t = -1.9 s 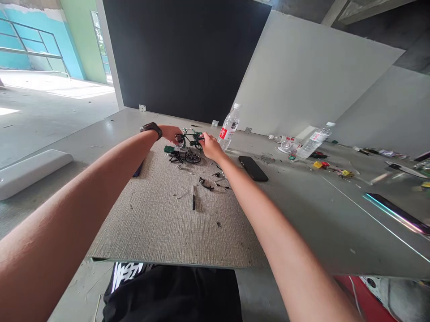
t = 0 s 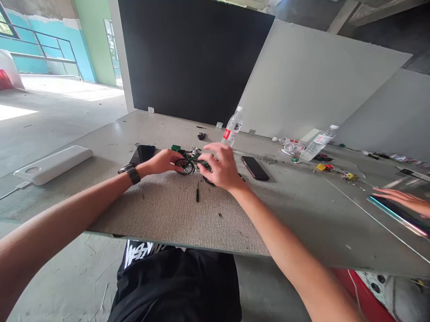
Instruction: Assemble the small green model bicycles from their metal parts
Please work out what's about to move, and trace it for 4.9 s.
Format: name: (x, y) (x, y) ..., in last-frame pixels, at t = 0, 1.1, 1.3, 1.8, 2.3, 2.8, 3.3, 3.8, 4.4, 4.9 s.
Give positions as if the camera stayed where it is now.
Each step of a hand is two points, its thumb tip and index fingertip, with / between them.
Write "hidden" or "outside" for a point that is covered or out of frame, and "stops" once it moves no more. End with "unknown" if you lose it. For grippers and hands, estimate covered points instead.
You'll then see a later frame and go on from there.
small green model bicycle: (193, 164) (199, 166) (200, 166) (200, 171) (200, 178) (196, 180) stops
left hand: (184, 171)/(186, 164) (185, 167)/(187, 164) (185, 164)/(187, 163) (185, 164)/(188, 165) (184, 167)/(187, 170) stops
right hand: (200, 164)/(197, 158) (200, 161)/(192, 164) (200, 163)/(191, 166) (191, 167)/(190, 169) (189, 173)/(188, 172) (188, 173)/(186, 175) (186, 169)/(185, 173) (187, 172)/(186, 174) stops

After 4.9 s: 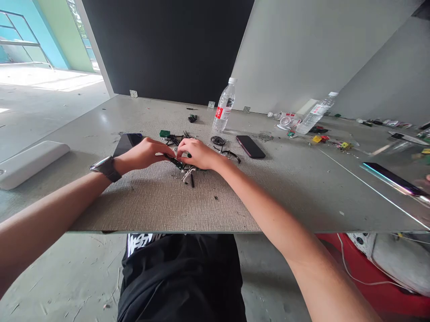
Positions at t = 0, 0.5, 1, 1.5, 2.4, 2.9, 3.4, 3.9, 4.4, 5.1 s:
small green model bicycle: (187, 165) (187, 165) (189, 164) (189, 164) (184, 153) (183, 147) (179, 137) (182, 140) (182, 144) (179, 145)
left hand: (173, 157)/(177, 158) (172, 158)/(177, 159) (172, 158)/(177, 159) (171, 159)/(177, 158) (173, 155)/(174, 152) (171, 152)/(173, 148) (166, 139)/(168, 137) (169, 149)/(168, 144) (168, 153)/(165, 152) (166, 155)/(167, 153)
right hand: (179, 159)/(177, 161) (178, 159)/(177, 161) (180, 149)/(181, 152) (183, 149)/(183, 153) (194, 136)/(191, 136) (199, 152)/(188, 143) (192, 141)/(195, 138) (194, 137)/(198, 137) (193, 140)/(196, 140) (192, 137)/(191, 139)

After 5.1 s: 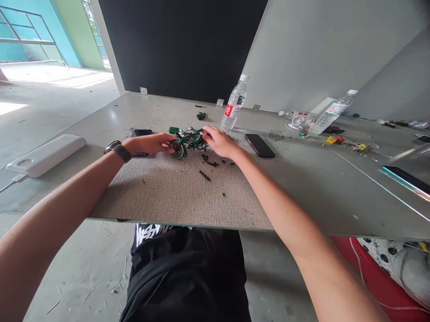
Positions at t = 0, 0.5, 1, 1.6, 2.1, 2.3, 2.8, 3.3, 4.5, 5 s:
right hand: (201, 135)/(200, 137) (200, 136)/(198, 138) (200, 137)/(199, 138) (200, 137)/(197, 136) (206, 120)/(203, 116) (212, 115)/(206, 111) (226, 139)/(227, 141) (223, 142)/(223, 143) (192, 136)/(182, 140) (197, 136)/(193, 136)

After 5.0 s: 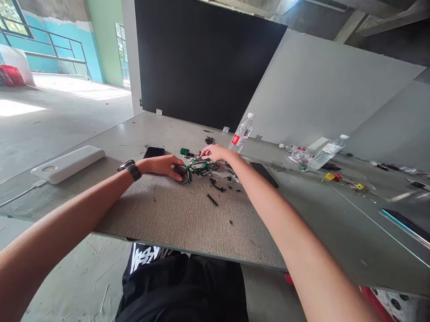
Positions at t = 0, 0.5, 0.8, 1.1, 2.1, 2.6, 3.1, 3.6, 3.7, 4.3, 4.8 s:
thin silver metal bicycle part: hidden hidden hidden (213, 134) (188, 182) (197, 173) (206, 165) (213, 158) (214, 161) (214, 160) hidden
right hand: (204, 159)/(200, 158) (199, 163)/(198, 161) (196, 160)/(198, 160) (214, 132)/(216, 135) (190, 182)/(186, 182) (189, 180)/(181, 181) (191, 170)/(186, 168) (215, 159)/(215, 161) (213, 161)/(214, 164) (214, 158)/(215, 160) (220, 155)/(218, 157)

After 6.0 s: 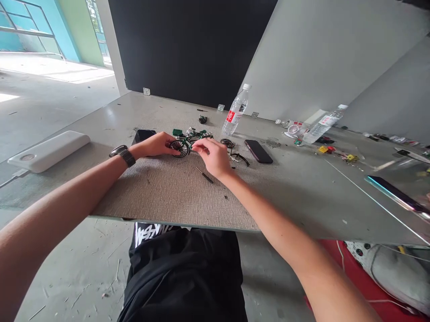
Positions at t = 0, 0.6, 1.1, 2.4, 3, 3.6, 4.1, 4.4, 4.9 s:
thin silver metal bicycle part: (191, 148) hidden hidden (188, 155) stops
right hand: (193, 146)/(192, 149) (184, 152)/(182, 155) (184, 152)/(183, 154) (187, 156)/(190, 150) stops

